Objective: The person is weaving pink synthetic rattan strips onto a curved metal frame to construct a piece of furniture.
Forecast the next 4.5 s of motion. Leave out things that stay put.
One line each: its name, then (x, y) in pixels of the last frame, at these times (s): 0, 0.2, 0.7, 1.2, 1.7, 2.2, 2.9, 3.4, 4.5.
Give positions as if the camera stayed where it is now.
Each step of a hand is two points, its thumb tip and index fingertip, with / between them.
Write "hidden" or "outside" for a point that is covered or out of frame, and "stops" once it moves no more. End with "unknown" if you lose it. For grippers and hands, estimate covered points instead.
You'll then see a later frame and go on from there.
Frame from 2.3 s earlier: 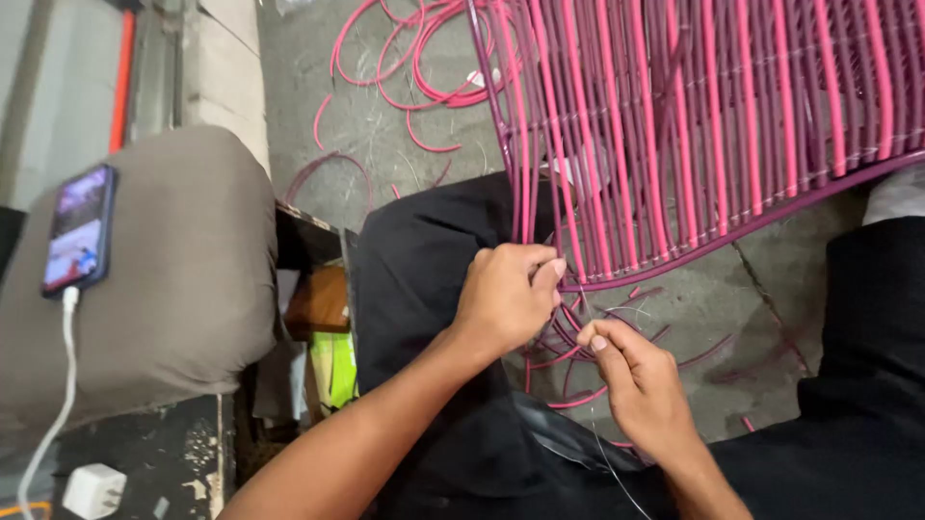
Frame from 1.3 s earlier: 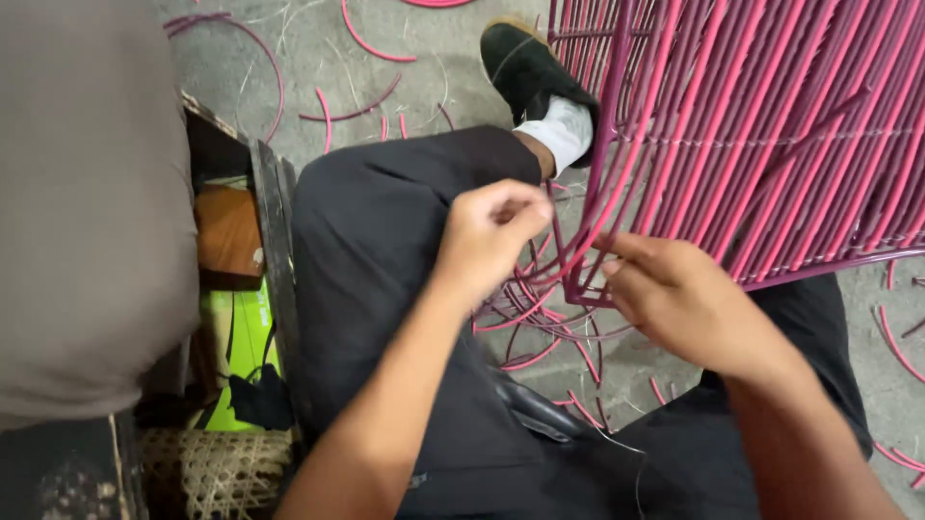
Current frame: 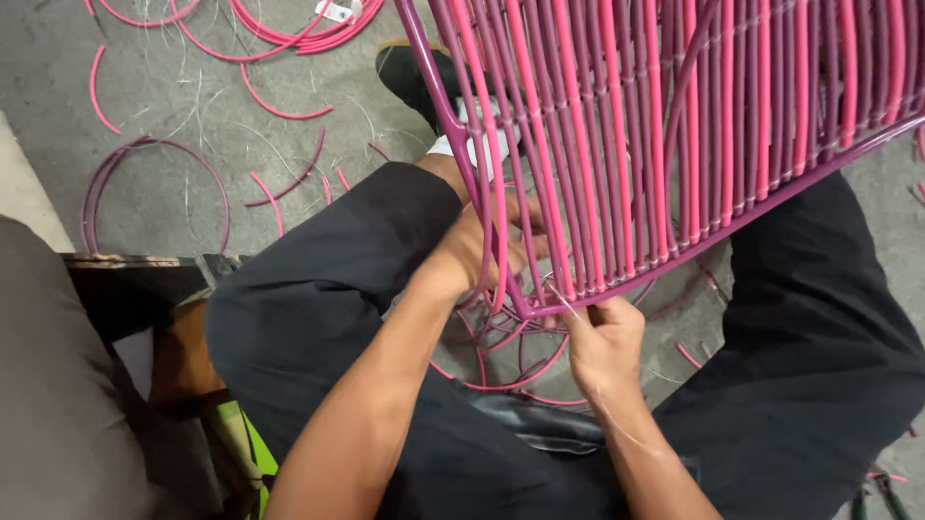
clear nylon binding line: (569, 308) (557, 318) (544, 295) (728, 327) (814, 377) (802, 327) (775, 301) (768, 279) (705, 355)
left hand: (555, 259)/(562, 240) (514, 259)/(519, 252) (513, 223)/(524, 221) (529, 266)/(546, 255) (538, 290)/(556, 290) (551, 301)/(569, 291) (556, 295)/(574, 270) (543, 298)/(564, 261) (538, 301)/(563, 261)
right hand: (559, 296)/(553, 294) (584, 306)/(568, 304) (568, 322)/(558, 320) (612, 422)/(597, 405) (571, 310)/(569, 296) (572, 317)/(569, 304) (587, 318)/(598, 283) (570, 304)/(595, 265) (547, 327)/(552, 323)

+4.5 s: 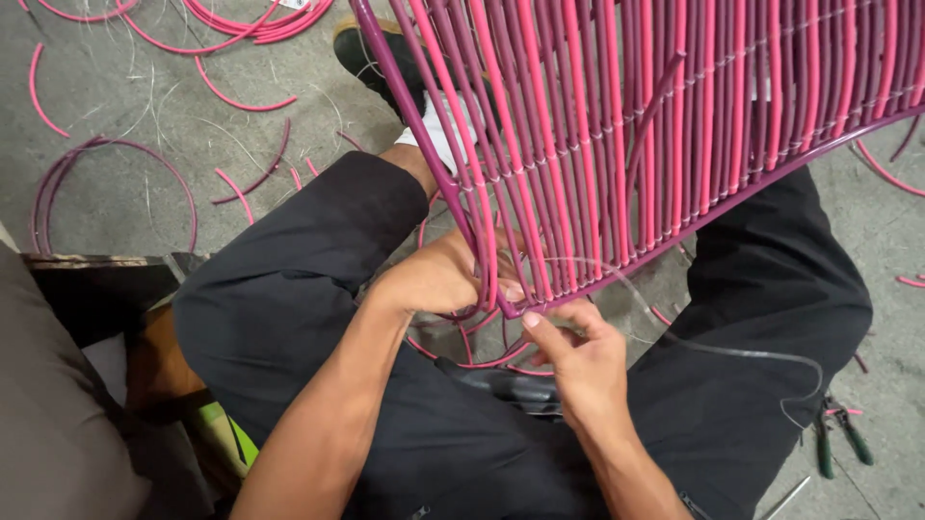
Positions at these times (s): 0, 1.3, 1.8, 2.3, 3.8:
clear nylon binding line: (679, 338) (682, 360) (652, 360) (598, 360) (645, 417)
left hand: (519, 298)/(541, 256) (524, 274)/(536, 255) (529, 296)/(547, 267) (530, 283)/(546, 260) (542, 273)/(559, 250)
right hand: (529, 321)/(533, 316) (872, 393)/(851, 388) unknown

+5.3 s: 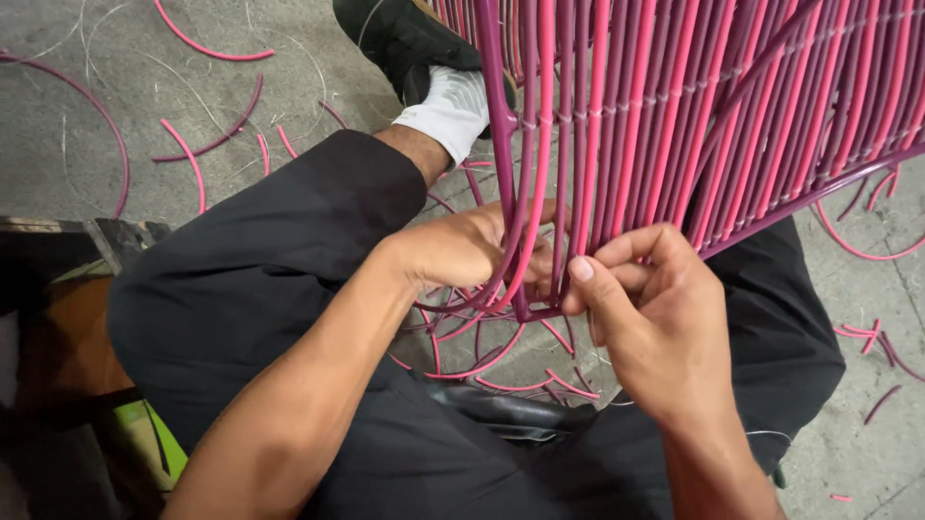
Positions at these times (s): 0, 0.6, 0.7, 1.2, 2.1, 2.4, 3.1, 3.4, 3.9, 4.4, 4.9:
clear nylon binding line: (622, 403) (570, 294) (569, 301) (682, 418) (687, 398) (696, 398) (678, 411) (672, 393) (682, 408) (674, 413) (671, 415)
left hand: (553, 269)/(576, 233) (547, 249)/(556, 243) (546, 247)/(560, 243) (509, 257)/(507, 249) (526, 306)/(517, 287) (512, 321)/(529, 311) (521, 320)/(539, 306) stops
right hand: (579, 263)/(603, 263) (579, 255)/(610, 267) (592, 267)/(615, 272) (549, 331)/(532, 324) (528, 318)/(515, 307) (524, 324)/(516, 304) (520, 322)/(511, 266) (533, 317)/(523, 296) (516, 311)/(501, 255) (533, 326)/(519, 307) (513, 350)/(504, 337)

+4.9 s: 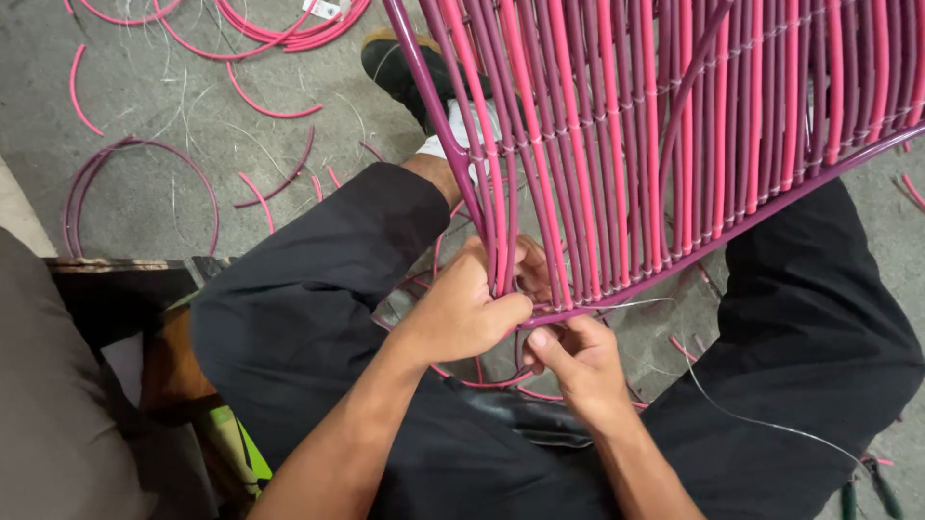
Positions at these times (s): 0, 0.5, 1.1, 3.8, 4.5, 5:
clear nylon binding line: (701, 390) (696, 389) (691, 385) (603, 387) (599, 476) (587, 469)
left hand: (524, 298)/(548, 284) (526, 298)/(546, 280) (528, 303)/(549, 276) outside (555, 360)/(576, 363) (556, 361)/(576, 373)
right hand: (537, 333)/(529, 322) (523, 307)/(526, 262) (536, 320)/(545, 266) (648, 369)/(598, 374) outside outside

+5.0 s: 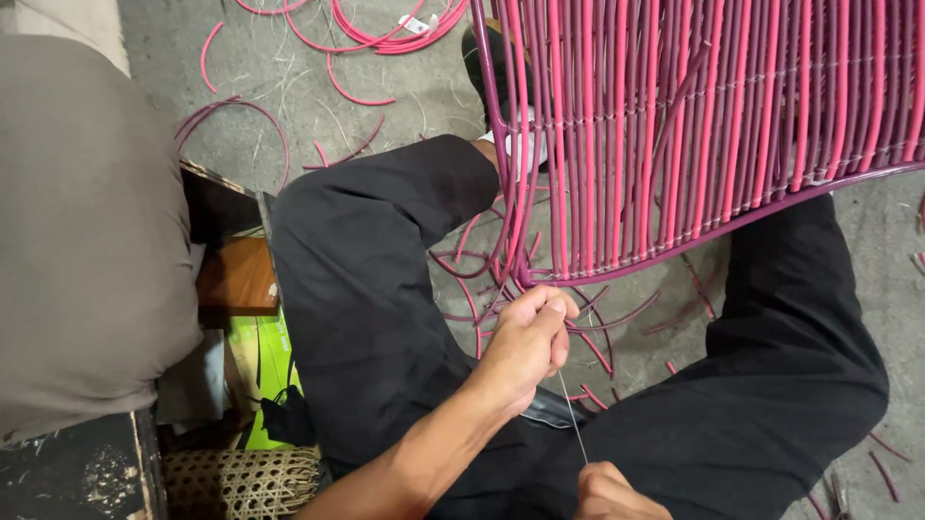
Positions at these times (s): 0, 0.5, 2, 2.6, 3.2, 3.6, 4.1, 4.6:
clear nylon binding line: (569, 404) (623, 431) (735, 351) (686, 351) (662, 326) (654, 299) (655, 308) (659, 322)
left hand: (560, 301)/(575, 315) (467, 240)/(476, 249) (546, 241)/(556, 222) (557, 219)/(566, 211) (553, 216)/(551, 213) (553, 211)/(563, 206) (542, 218)/(550, 215) (527, 240)/(548, 244)
right hand: outside/(583, 516) (673, 499)/(682, 519) unknown

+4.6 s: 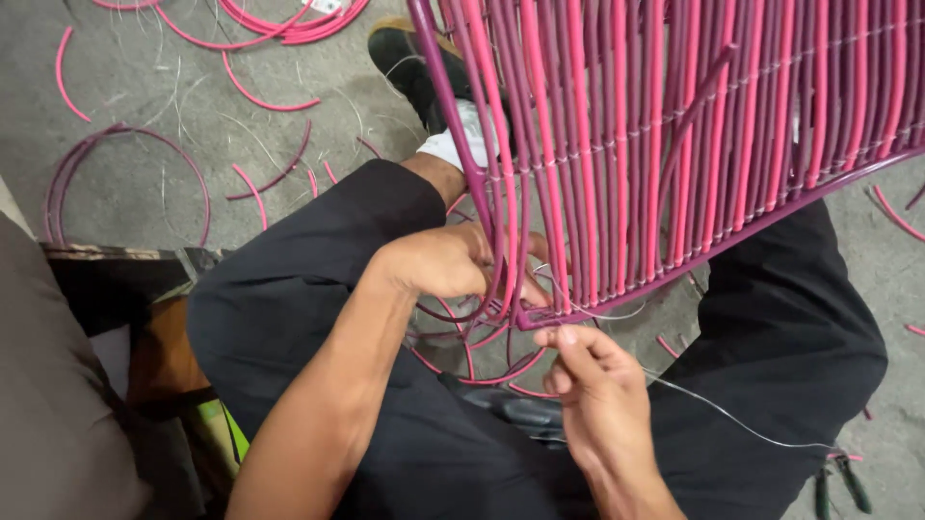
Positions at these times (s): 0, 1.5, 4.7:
clear nylon binding line: (679, 390) (606, 463) (662, 361)
left hand: (513, 307)/(538, 307) (568, 243)/(543, 241) (553, 228)/(565, 207)
right hand: (565, 338)/(552, 340) outside unknown

